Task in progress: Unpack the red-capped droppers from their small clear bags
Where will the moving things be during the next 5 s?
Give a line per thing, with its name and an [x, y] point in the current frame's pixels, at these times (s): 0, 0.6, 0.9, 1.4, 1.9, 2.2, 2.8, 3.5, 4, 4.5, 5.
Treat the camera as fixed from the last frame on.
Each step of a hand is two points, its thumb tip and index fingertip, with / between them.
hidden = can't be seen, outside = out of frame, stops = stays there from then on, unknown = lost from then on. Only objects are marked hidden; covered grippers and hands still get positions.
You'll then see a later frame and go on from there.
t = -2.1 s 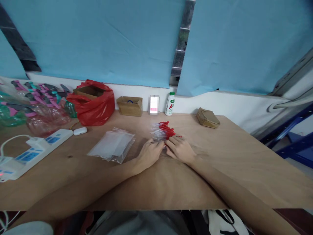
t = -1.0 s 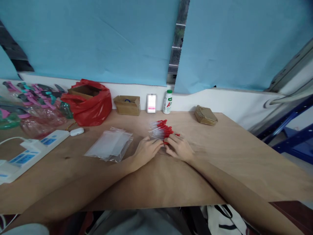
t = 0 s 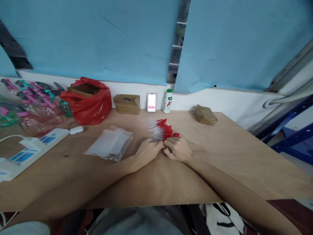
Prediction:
left hand: [160, 145]/[160, 148] [161, 144]/[159, 146] [162, 144]/[159, 146] [163, 146]/[160, 148] [161, 142]/[160, 144] [158, 139]/[157, 144] [160, 140]/[160, 144] [159, 141]/[159, 142] [161, 144]/[162, 144] stops
right hand: [166, 147]/[167, 149] [165, 145]/[164, 143] [165, 144]/[166, 145] [166, 147]/[167, 148] [165, 143]/[164, 143] [165, 139]/[166, 142] [167, 137]/[168, 146] [178, 132]/[178, 130] [180, 132]/[178, 130] [182, 135]/[181, 132] [173, 135]/[169, 133]

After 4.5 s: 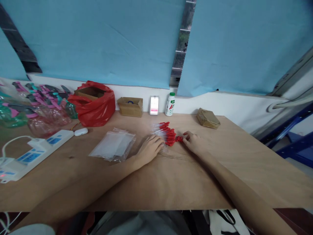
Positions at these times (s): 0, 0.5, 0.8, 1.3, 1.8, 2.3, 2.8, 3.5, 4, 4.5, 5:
right hand: [184, 138]/[184, 135] [176, 138]/[172, 136] [169, 143]/[168, 142] [166, 144]/[166, 142] [165, 144]/[167, 143] [164, 144]/[167, 143] [164, 144]/[167, 144] [165, 144]/[166, 144] [166, 144]/[166, 144] [166, 144]/[169, 145] [176, 141]/[174, 142]

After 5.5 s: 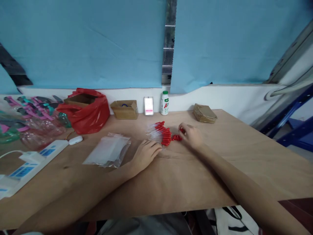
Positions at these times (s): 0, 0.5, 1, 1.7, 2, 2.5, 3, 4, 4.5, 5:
left hand: [160, 148]/[160, 148] [162, 150]/[162, 149] [161, 149]/[162, 147] [161, 148]/[161, 146] [158, 144]/[159, 137] [160, 144]/[159, 145] [156, 145]/[157, 148] [157, 146]/[159, 149] [154, 143]/[155, 144] [159, 143]/[158, 144]
right hand: [181, 130]/[180, 128] [180, 137]/[178, 136] [179, 135]/[178, 135] [167, 144]/[167, 143] [168, 141]/[167, 140] [165, 144]/[164, 143] [166, 144]/[168, 144] [171, 141]/[170, 140] [184, 130]/[183, 130] [166, 143]/[164, 139]

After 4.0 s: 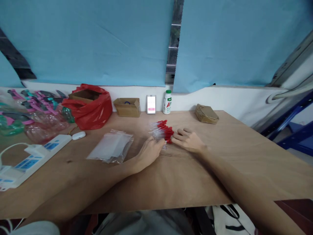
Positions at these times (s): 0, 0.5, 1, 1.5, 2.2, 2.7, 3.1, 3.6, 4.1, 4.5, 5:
right hand: [174, 140]/[172, 139] [186, 130]/[186, 130] [168, 141]/[166, 138] [167, 143]/[167, 143] [167, 145]/[168, 146] [168, 145]/[168, 147] [167, 143]/[167, 143] [167, 146]/[168, 146] stops

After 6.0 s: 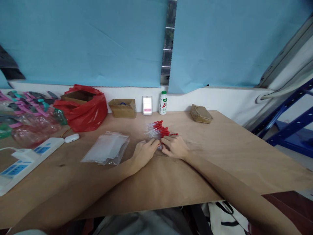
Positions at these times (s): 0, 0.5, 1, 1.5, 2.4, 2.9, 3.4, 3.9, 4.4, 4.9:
right hand: [163, 146]/[164, 146] [164, 147]/[165, 148] [162, 144]/[162, 144] [163, 147]/[164, 148] [163, 142]/[165, 143] [166, 141]/[163, 143] [174, 133]/[174, 131] [174, 135]/[173, 136] [174, 135]/[174, 134] [169, 139]/[170, 138]

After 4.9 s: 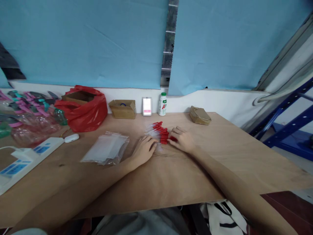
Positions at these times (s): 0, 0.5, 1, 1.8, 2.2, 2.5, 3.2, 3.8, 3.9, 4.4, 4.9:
left hand: [155, 144]/[158, 143] [155, 143]/[158, 140] [157, 144]/[157, 145] [157, 146]/[156, 150] [158, 146]/[158, 149] [158, 144]/[157, 146] [158, 145]/[157, 147] [158, 145]/[158, 148] [158, 144]/[157, 147] [157, 143]/[156, 144] [156, 146]/[157, 148]
right hand: [168, 140]/[169, 139] [166, 141]/[168, 140] [163, 144]/[161, 141] [161, 148]/[162, 149] [161, 148]/[163, 149] [161, 145]/[161, 146] [162, 146]/[163, 149] [163, 147]/[163, 149] [162, 146]/[163, 148] [161, 144]/[162, 143] [162, 147]/[163, 149]

